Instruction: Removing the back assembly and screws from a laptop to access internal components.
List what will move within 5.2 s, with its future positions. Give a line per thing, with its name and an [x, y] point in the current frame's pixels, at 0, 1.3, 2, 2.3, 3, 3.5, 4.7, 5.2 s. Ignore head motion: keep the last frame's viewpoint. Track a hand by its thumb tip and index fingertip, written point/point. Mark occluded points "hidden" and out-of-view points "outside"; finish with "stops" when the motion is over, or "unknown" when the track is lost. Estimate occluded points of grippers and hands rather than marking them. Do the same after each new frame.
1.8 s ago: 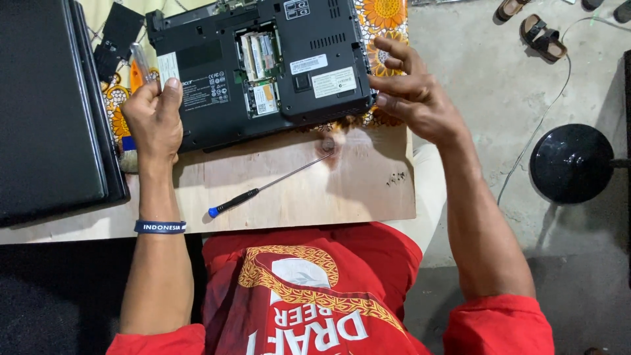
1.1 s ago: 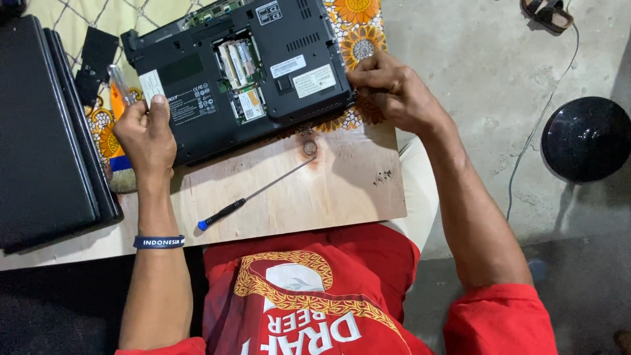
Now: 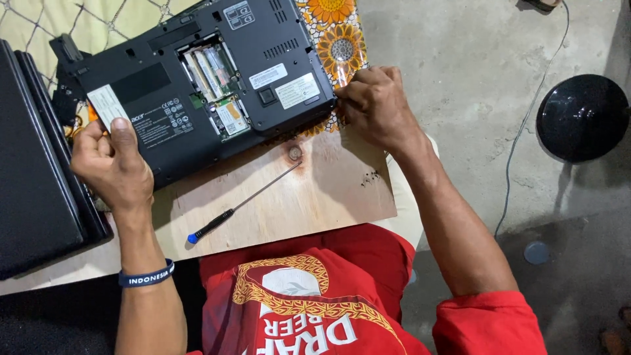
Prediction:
black laptop bottom case with labels: [202, 87] [216, 90] [211, 91] [212, 91] [223, 87] [217, 82] [207, 83] [203, 87]
left hand: [117, 118]/[122, 132] [127, 127]/[142, 136] [123, 137]/[139, 153] [125, 134]/[138, 147] [126, 132]/[136, 148] [123, 130]/[128, 141] [120, 118]/[122, 121] [118, 126]/[122, 126]
right hand: [336, 107]/[337, 100] [344, 102]/[336, 103] [325, 134]/[328, 109] [321, 141]/[328, 120] [316, 158]/[313, 146] [315, 157]/[315, 141] [317, 100]/[326, 101] [312, 105]/[323, 107]

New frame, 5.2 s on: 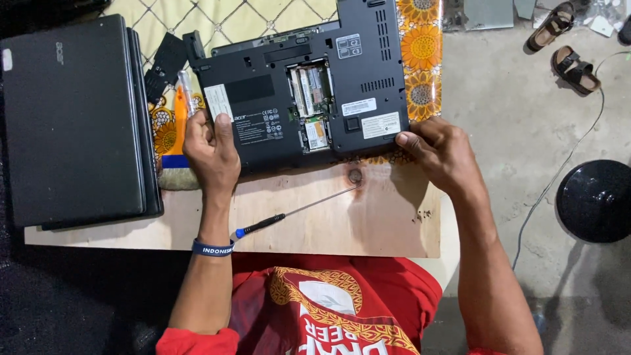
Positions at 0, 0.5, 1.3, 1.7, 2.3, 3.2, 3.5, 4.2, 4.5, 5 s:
black laptop bottom case with labels: [304, 99] [305, 102] [313, 106] [308, 104] [307, 104] [313, 109] [315, 107] [315, 110] [315, 108] [312, 104]
left hand: [220, 116]/[218, 115] [224, 109]/[223, 117] [217, 102]/[215, 131] [218, 107]/[217, 122] [215, 110]/[216, 127] [224, 111]/[217, 127] [225, 112]/[212, 133] [262, 121]/[217, 122] [263, 117]/[216, 123] [261, 115]/[214, 124]
right hand: [395, 137]/[401, 140] [398, 137]/[403, 142] [420, 140]/[415, 143] [418, 145]/[412, 145] [416, 150]/[409, 139] [428, 153]/[417, 144] [425, 163]/[421, 146] [402, 164]/[415, 168] [399, 168]/[414, 160] [406, 168]/[410, 152]

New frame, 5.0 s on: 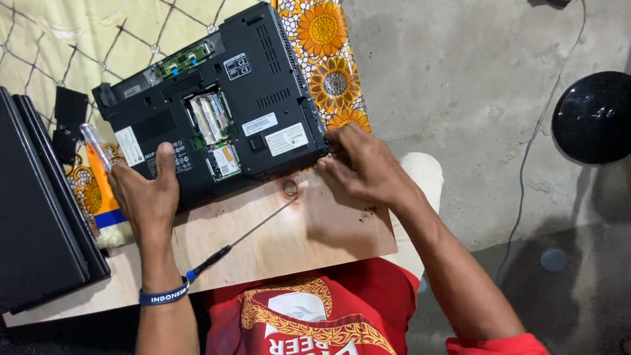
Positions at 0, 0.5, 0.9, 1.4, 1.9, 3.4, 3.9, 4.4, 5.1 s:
black laptop bottom case with labels: [213, 120] [209, 140] [206, 143] [207, 145] [209, 142] [206, 148] [209, 147] [182, 131] [196, 127]
laptop palmrest and screen assembly: [180, 62] [185, 74] [193, 83] [196, 85] [196, 84] [145, 88] stops
left hand: [168, 144]/[131, 164] [151, 141]/[132, 168] [150, 150]/[130, 188] [147, 154]/[127, 175] [150, 157]/[129, 178] [142, 150]/[122, 159] [132, 144]/[136, 164] [98, 161]/[100, 139] [119, 146]/[113, 140]
right hand: [326, 163]/[328, 144] [307, 181]/[312, 168] [307, 194]/[310, 178] [297, 200]/[304, 177] [301, 196]/[303, 173] [290, 202]/[302, 201] [285, 188]/[299, 157] [292, 131]/[295, 111] [293, 123]/[318, 117]

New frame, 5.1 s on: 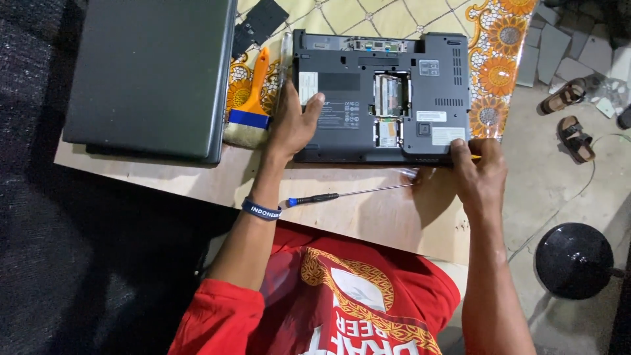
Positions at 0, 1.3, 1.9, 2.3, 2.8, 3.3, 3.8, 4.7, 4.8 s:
black laptop bottom case with labels: [381, 102] [393, 90] [381, 101] [387, 92] [386, 74] [380, 76] [378, 103] [302, 157] [319, 162]
left hand: [324, 81]/[291, 69] [333, 70]/[307, 80] [323, 74]/[315, 60] [304, 66]/[309, 59] [277, 62]/[293, 63] [270, 67]/[279, 73] [302, 151]/[280, 116] [254, 184]/[256, 150] [270, 185]/[274, 149]
right hand: [458, 142]/[466, 146] [472, 134]/[478, 146] [463, 153]/[463, 164] [477, 128]/[461, 117] [487, 81]/[466, 86] [485, 79]/[466, 85] [446, 169]/[434, 168] [432, 211]/[392, 197] [435, 211]/[386, 200]

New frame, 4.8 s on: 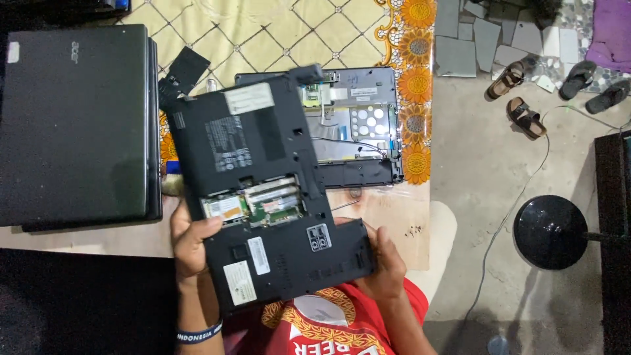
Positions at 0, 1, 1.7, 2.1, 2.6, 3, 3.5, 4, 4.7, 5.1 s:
black laptop bottom case with labels: [261, 195] [237, 225] [218, 196] [295, 152] [302, 125] [318, 119] [319, 122] [319, 122] [315, 120] [326, 121]
left hand: [213, 226]/[214, 188] [186, 235]/[191, 200] [66, 307]/[110, 247] [223, 202]/[219, 178] [233, 144]/[233, 132] [251, 120]/[252, 109] [264, 113]/[250, 114] [264, 111]/[233, 104] [261, 111]/[240, 114] [269, 110]/[244, 110]
right hand: [383, 228]/[335, 222] [276, 240]/[268, 229] [263, 243]/[252, 216] [297, 216]/[294, 201] [459, 163]/[447, 161] [407, 124]/[406, 143] [396, 128]/[395, 137] [393, 131]/[396, 140] [396, 133]/[398, 132] [392, 134]/[408, 140]

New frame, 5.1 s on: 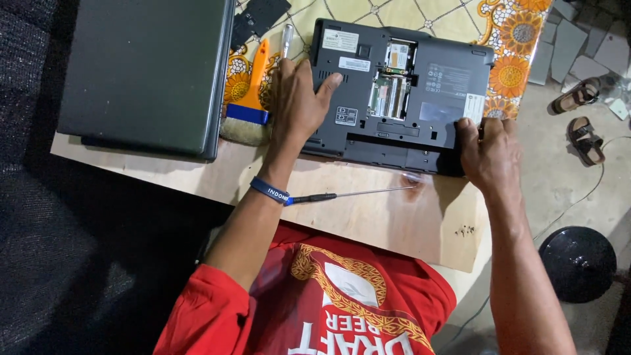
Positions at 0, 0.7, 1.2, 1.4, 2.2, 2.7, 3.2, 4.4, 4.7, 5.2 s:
black laptop bottom case with labels: [396, 96] [393, 99] [388, 104] [395, 106] [408, 93] [404, 97] [396, 101] [423, 127] [417, 136] [419, 118]
laptop palmrest and screen assembly: [389, 158] [389, 158] [390, 162] [405, 168] [429, 160] [421, 163] [394, 164] [396, 185] [395, 193] [387, 154]
left hand: [338, 73]/[309, 69] [330, 78]/[298, 66] [336, 61]/[309, 84] [326, 61]/[305, 90] [329, 123]/[308, 78] [334, 145]/[305, 87] [323, 127]/[314, 89] [302, 114]/[311, 88] [313, 107]/[327, 77] [351, 54]/[332, 22]
right hand: [467, 122]/[481, 133] [464, 122]/[472, 133] [460, 114]/[473, 135] [484, 107]/[475, 134] [491, 97]/[482, 121] [491, 101]/[478, 114] [488, 130]/[479, 137] [466, 258]/[525, 190] [499, 198]/[480, 172] [462, 183]/[452, 173]

